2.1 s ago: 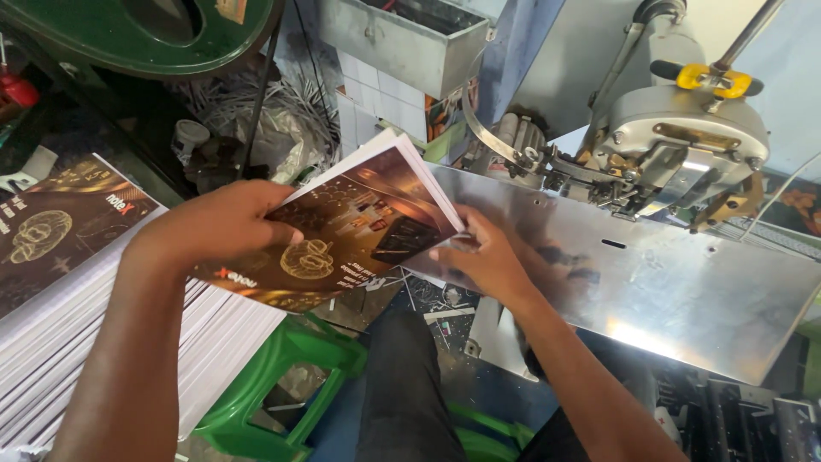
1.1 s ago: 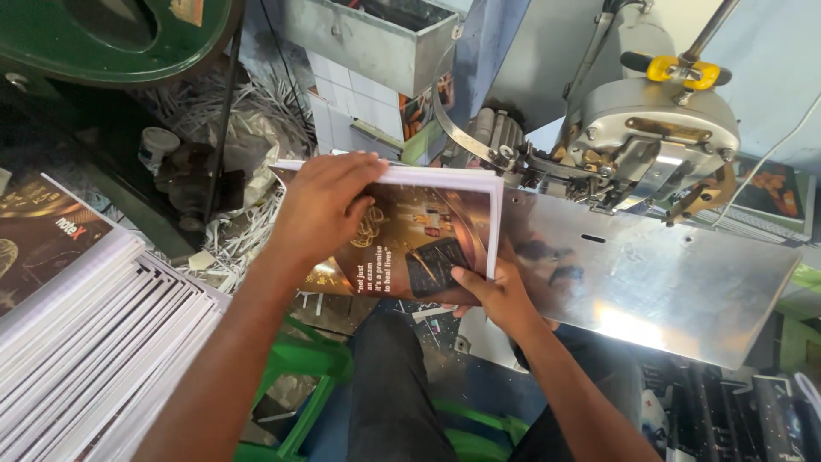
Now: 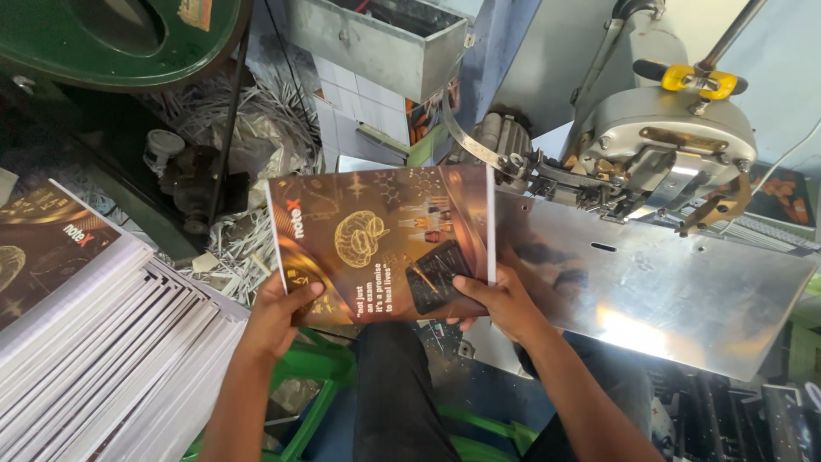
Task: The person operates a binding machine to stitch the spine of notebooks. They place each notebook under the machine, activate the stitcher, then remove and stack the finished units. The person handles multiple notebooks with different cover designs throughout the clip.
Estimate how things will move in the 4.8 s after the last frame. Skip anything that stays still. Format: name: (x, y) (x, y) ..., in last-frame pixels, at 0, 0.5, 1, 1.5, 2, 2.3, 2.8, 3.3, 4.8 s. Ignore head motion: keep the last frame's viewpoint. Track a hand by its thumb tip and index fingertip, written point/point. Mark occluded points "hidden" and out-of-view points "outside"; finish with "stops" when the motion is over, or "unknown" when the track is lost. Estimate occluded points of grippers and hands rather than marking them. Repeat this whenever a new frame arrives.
brown noteX notebook with brain design: (382, 244) (329, 230) (318, 226) (358, 204) (397, 216) (414, 224) (442, 240) (481, 254) (543, 264)
left hand: (319, 288)/(316, 264) (275, 290)/(267, 261) (226, 253)/(227, 240) (232, 148)/(272, 157) (324, 167)/(326, 159) (347, 172)/(341, 166) (379, 183)/(370, 182) (413, 195)/(402, 194) (474, 209)/(471, 173)
right hand: (459, 280)/(450, 273) (442, 309)/(432, 260) (426, 295)/(413, 284) (441, 229)/(432, 220) (478, 200)/(471, 197) (494, 208)/(494, 211) (533, 222)/(536, 229) (574, 233)/(572, 241) (635, 254)/(648, 218)

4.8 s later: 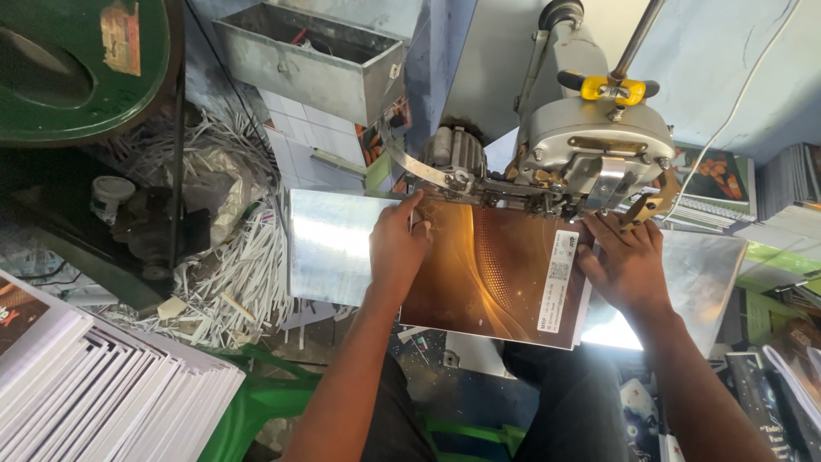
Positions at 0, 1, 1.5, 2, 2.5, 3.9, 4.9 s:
brown noteX notebook with brain design: (498, 272) (505, 271) (541, 277) (550, 278) (561, 280) (629, 295) (638, 297)
left hand: (424, 226)/(417, 191) (430, 230)/(419, 190) (465, 238)/(462, 200) (469, 239)/(471, 202) (481, 252)/(481, 217) (545, 265)/(545, 228) (546, 292)/(543, 239)
right hand: (583, 251)/(589, 215) (588, 251)/(592, 211) (626, 258)/(640, 219) (638, 260)/(649, 220) (647, 254)/(653, 220) (589, 246)/(594, 220) (643, 274)/(641, 231)

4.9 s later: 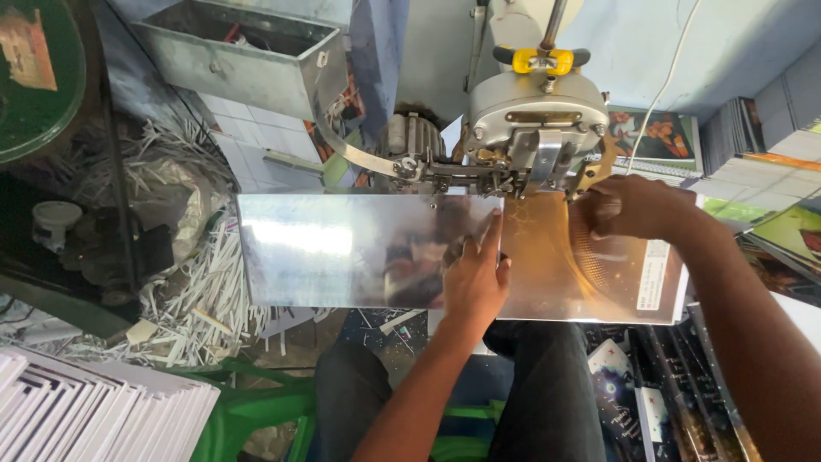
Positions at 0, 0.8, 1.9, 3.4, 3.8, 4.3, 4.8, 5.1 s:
brown noteX notebook with brain design: (590, 257) (785, 265) outside outside outside stops
left hand: (505, 264)/(494, 212) (741, 304)/(698, 251) (727, 268)/(734, 281) (695, 298)/(694, 293) (692, 300)/(693, 293) (667, 288)/(667, 282) (621, 265)/(625, 255) (582, 253)/(585, 243)
right hand: (596, 234)/(591, 193) (764, 260)/(766, 247) (797, 435)/(759, 412) outside outside/(819, 421) outside outside (732, 240)/(744, 219)

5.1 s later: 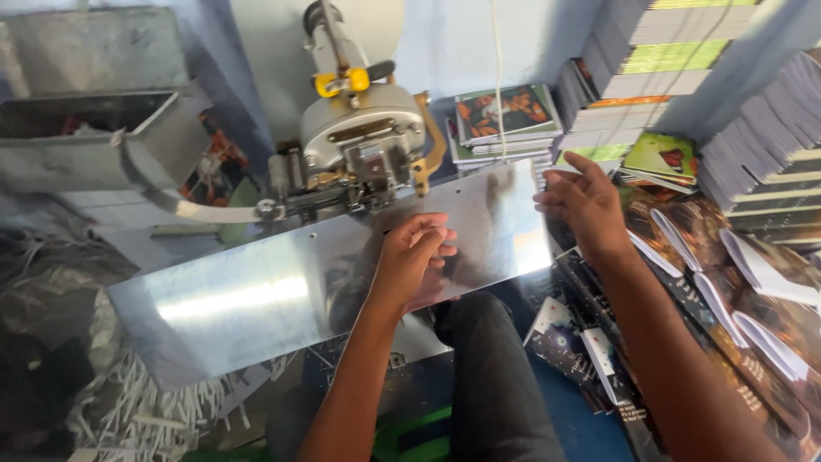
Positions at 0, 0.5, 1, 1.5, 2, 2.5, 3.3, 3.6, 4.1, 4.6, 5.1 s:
left hand: (439, 231)/(445, 220) (367, 246)/(374, 231) (274, 274)/(281, 255) (201, 314)/(205, 295) outside outside outside outside outside outside outside
right hand: (556, 178)/(567, 157) (418, 230)/(408, 206) (312, 277)/(285, 253) (235, 290)/(208, 238) (230, 285)/(214, 237) (227, 289)/(210, 242) (212, 291)/(208, 244) (67, 420)/(79, 397) outside outside (177, 409)/(197, 379)

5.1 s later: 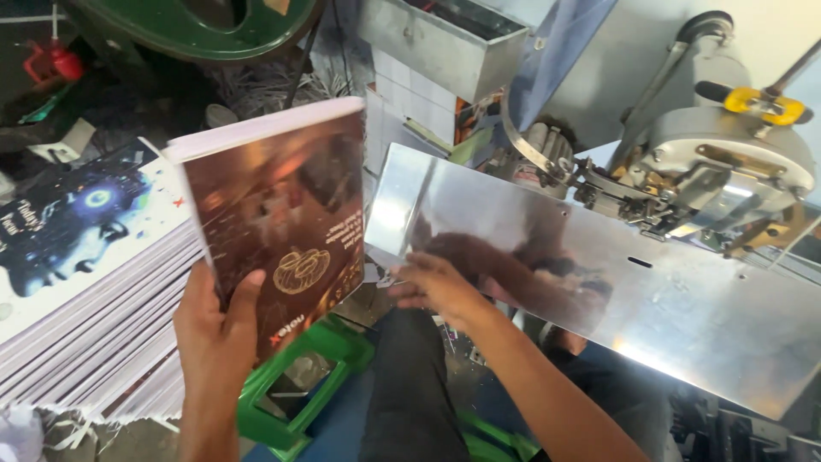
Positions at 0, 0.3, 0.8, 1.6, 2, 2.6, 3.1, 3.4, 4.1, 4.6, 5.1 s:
brown noteX notebook with brain design: (280, 228) (370, 215) (427, 228) (457, 236) (450, 237) (430, 218) (389, 201) (400, 190) (432, 187) (455, 208) (473, 216)
left hand: (259, 276)/(245, 251) (314, 237)/(305, 220) (388, 215)/(399, 188) (410, 216)/(407, 194) (354, 200)/(350, 194) (349, 258)/(348, 244) (312, 248)/(311, 228) (296, 215)/(304, 195) (339, 144)/(340, 134) (389, 159)/(388, 149) (411, 167)/(401, 164)
right hand: (399, 270)/(405, 259) (459, 240)/(491, 186) (486, 271)/(485, 240) (502, 279)/(500, 252) (506, 283)/(500, 266) (495, 266)/(491, 241) (480, 290)/(472, 261) (476, 283)/(465, 269) (499, 218)/(490, 209) (526, 207)/(524, 204) (553, 215)/(548, 225)

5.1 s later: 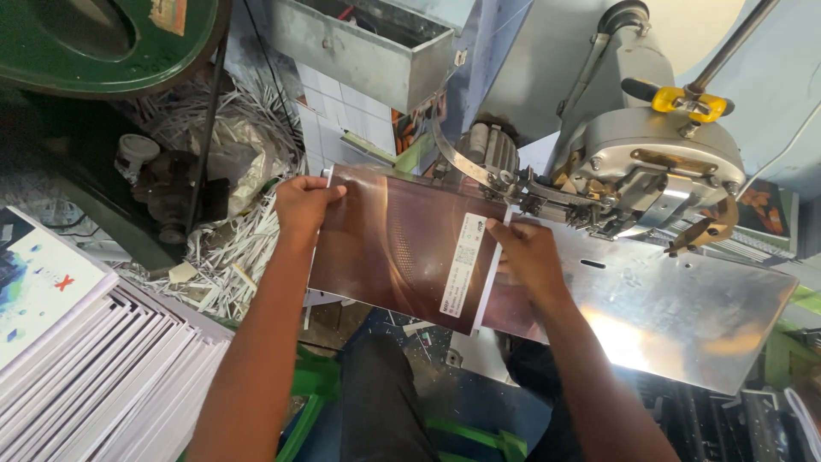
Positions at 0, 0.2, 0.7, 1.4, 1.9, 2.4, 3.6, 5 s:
brown noteX notebook with brain design: (405, 248) (414, 249) (449, 258) (511, 275) (532, 280) (534, 280) (571, 296) (640, 310)
left hand: (341, 190)/(330, 187) (348, 190)/(337, 189) (385, 197)/(369, 198) (443, 213)/(424, 209) (464, 221)/(461, 188) (466, 223)/(463, 189) (504, 243)/(508, 212) (553, 265)/(568, 231)
right hand: (493, 228)/(491, 236) (498, 225)/(497, 236) (542, 236)/(538, 248) (608, 251)/(600, 257) (630, 257)/(630, 265) (626, 264)/(641, 232) (674, 283)/(690, 253) (623, 262)/(639, 232)

